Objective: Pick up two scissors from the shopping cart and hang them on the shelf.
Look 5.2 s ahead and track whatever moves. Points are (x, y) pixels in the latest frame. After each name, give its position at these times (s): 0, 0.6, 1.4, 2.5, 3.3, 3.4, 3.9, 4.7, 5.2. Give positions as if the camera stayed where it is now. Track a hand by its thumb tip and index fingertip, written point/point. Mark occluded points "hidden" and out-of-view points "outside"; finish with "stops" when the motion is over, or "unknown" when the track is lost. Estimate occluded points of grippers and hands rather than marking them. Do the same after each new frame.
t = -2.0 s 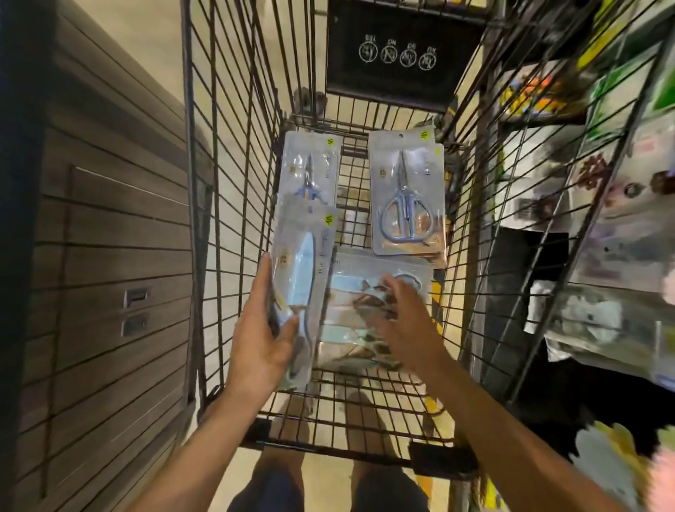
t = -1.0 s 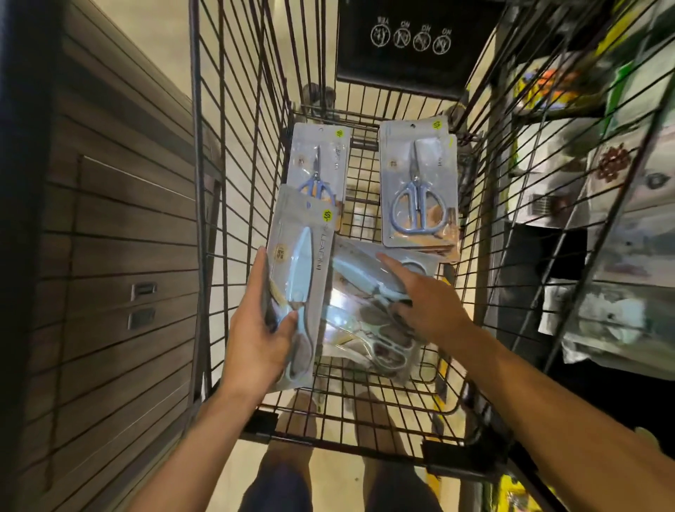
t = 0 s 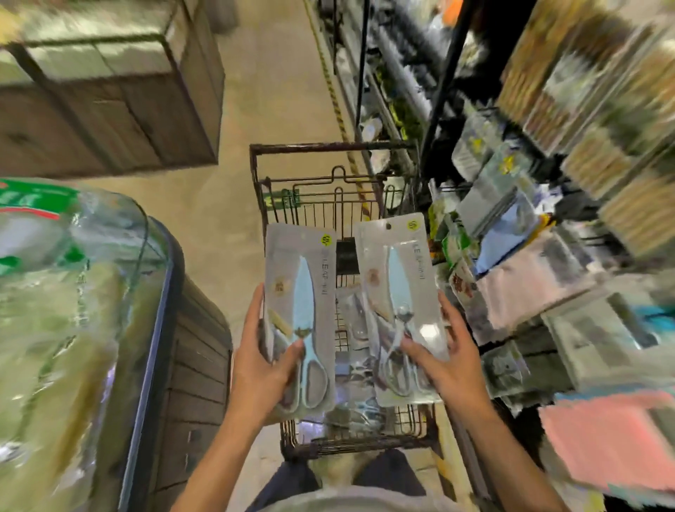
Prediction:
packaged light blue kitchen scissors: (302, 317) (380, 423) hidden hidden hidden hidden hidden hidden hidden
packaged light blue kitchen scissors: (401, 308) outside hidden hidden hidden hidden hidden hidden hidden
left hand: (303, 341)/(263, 284) (373, 440)/(356, 353) unknown
right hand: (402, 345)/(435, 293) outside/(554, 511) unknown

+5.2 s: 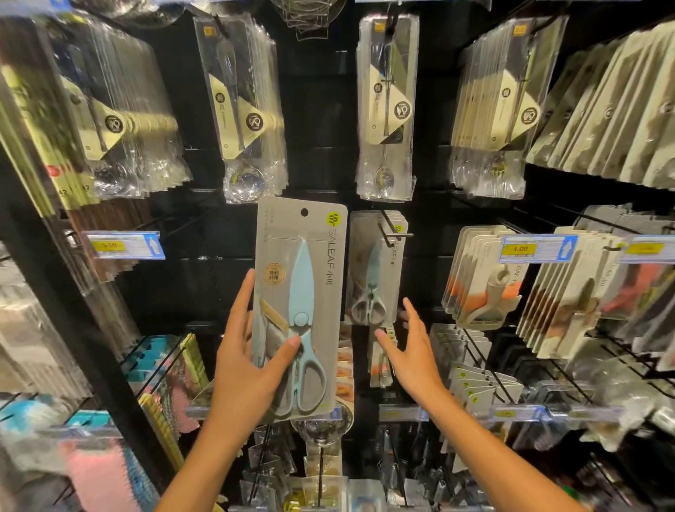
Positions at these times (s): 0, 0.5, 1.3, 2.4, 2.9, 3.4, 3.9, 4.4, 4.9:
packaged light blue kitchen scissors: (299, 306) (338, 326) (387, 337) (386, 294) (387, 276) (387, 276) hidden hidden hidden
left hand: (300, 340)/(253, 273) (339, 361)/(297, 293) (384, 367)/(350, 288) (386, 317)/(355, 266) (349, 352)/(336, 311) outside/(191, 466) outside unknown
right hand: (377, 331)/(405, 296) (377, 346)/(387, 297) (425, 348)/(432, 309) (393, 314)/(415, 274) (386, 350)/(390, 316) (247, 485)/(227, 452) outside outside outside

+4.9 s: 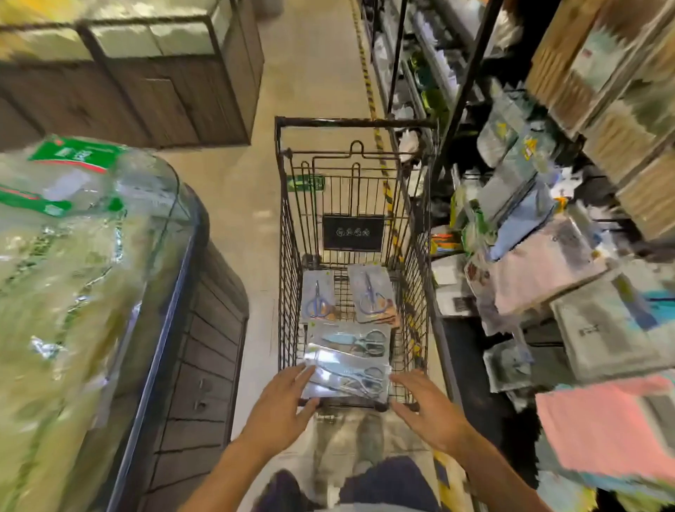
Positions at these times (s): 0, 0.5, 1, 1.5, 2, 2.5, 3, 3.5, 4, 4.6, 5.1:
packaged light blue kitchen scissors: (346, 378) (346, 378) (346, 378) (340, 375) (347, 343) (327, 336) (319, 333) (318, 339) (316, 314) (334, 275) (472, 352)
packaged light blue kitchen scissors: (350, 340) (350, 340) (350, 340) (350, 340) (350, 340) (350, 340) (350, 335) (348, 343) (351, 315) (405, 298) (579, 446)
left hand: (320, 397)/(314, 369) (334, 370)/(326, 355) (333, 372)/(329, 358) (333, 371)/(328, 356) (336, 354)/(328, 338) (332, 348)/(306, 317) (323, 346)/(300, 313) (323, 351)/(299, 321) (320, 329)/(298, 294) (337, 293)/(311, 242) (467, 383)/(455, 293)
right hand: (392, 401)/(389, 377) (384, 378)/(382, 360) (361, 376)/(362, 359) (359, 383)/(358, 360) (368, 358)/(365, 335) (357, 363)/(356, 334) (361, 353)/(351, 324) (361, 362)/(349, 333) (363, 325)/(358, 302) (412, 317)/(432, 285) (583, 482)/outside

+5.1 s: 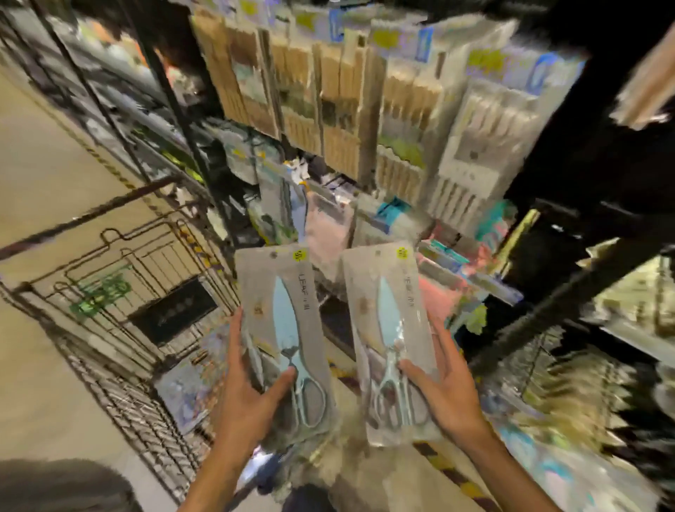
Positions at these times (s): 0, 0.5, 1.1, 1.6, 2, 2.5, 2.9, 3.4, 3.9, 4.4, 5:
packaged light blue kitchen scissors: (287, 340) (556, 442) outside outside hidden hidden hidden hidden hidden hidden outside
packaged light blue kitchen scissors: (390, 341) outside hidden hidden hidden hidden hidden hidden hidden hidden hidden
left hand: (302, 365)/(242, 307) (551, 481)/(527, 376) outside unknown
right hand: (406, 361)/(433, 313) outside unknown

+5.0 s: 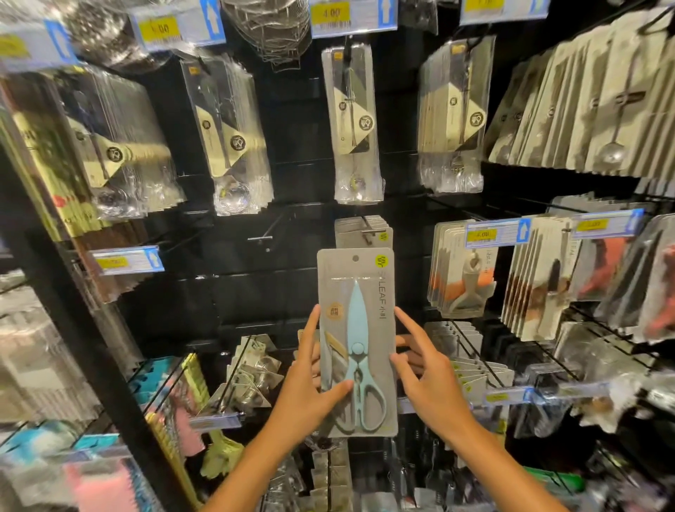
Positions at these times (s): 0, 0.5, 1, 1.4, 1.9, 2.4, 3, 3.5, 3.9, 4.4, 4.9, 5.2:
packaged light blue kitchen scissors: (358, 342) (374, 326) (372, 319) (372, 302) (371, 280) stops
left hand: (360, 380)/(318, 305) (374, 358)/(336, 286) (370, 341)/(338, 283) (372, 329)/(341, 277) (302, 423)/(299, 376) outside unknown
right hand: (395, 354)/(398, 307) (407, 334)/(410, 294) (395, 329)/(403, 288) (378, 325)/(400, 277) (368, 401)/(359, 371) outside outside outside outside outside outside outside

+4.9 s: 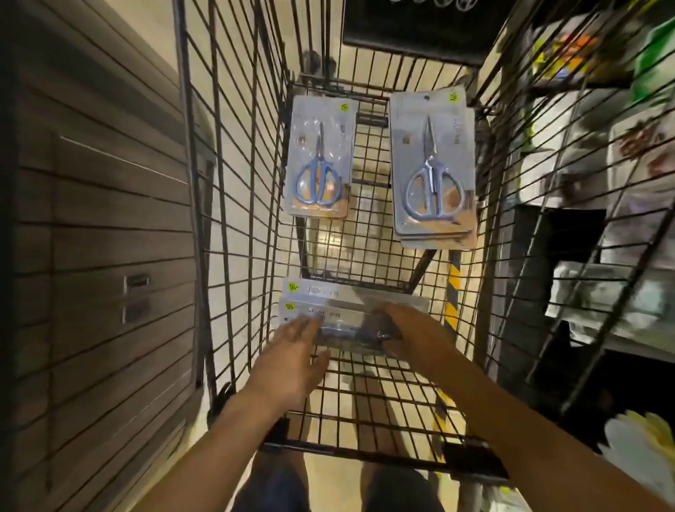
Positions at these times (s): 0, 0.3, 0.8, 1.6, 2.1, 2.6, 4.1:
packaged slate blue kitchen scissors: (348, 326) (360, 295) (354, 287) (316, 285) (313, 276) (291, 227) hidden
packaged slate blue kitchen scissors: (350, 293) (350, 293) (357, 301) (368, 312) (373, 325) (580, 258) hidden
left hand: (328, 350)/(324, 313) (334, 335)/(333, 297) (350, 315)/(321, 253) (313, 300)/(284, 236) (309, 292)/(283, 228) (279, 291)/outside unknown
right hand: (380, 341)/(372, 305) (391, 330)/(399, 274) (369, 336)/(394, 268) (378, 337)/(377, 288) (379, 334)/(369, 293) (558, 341)/(630, 223) unknown

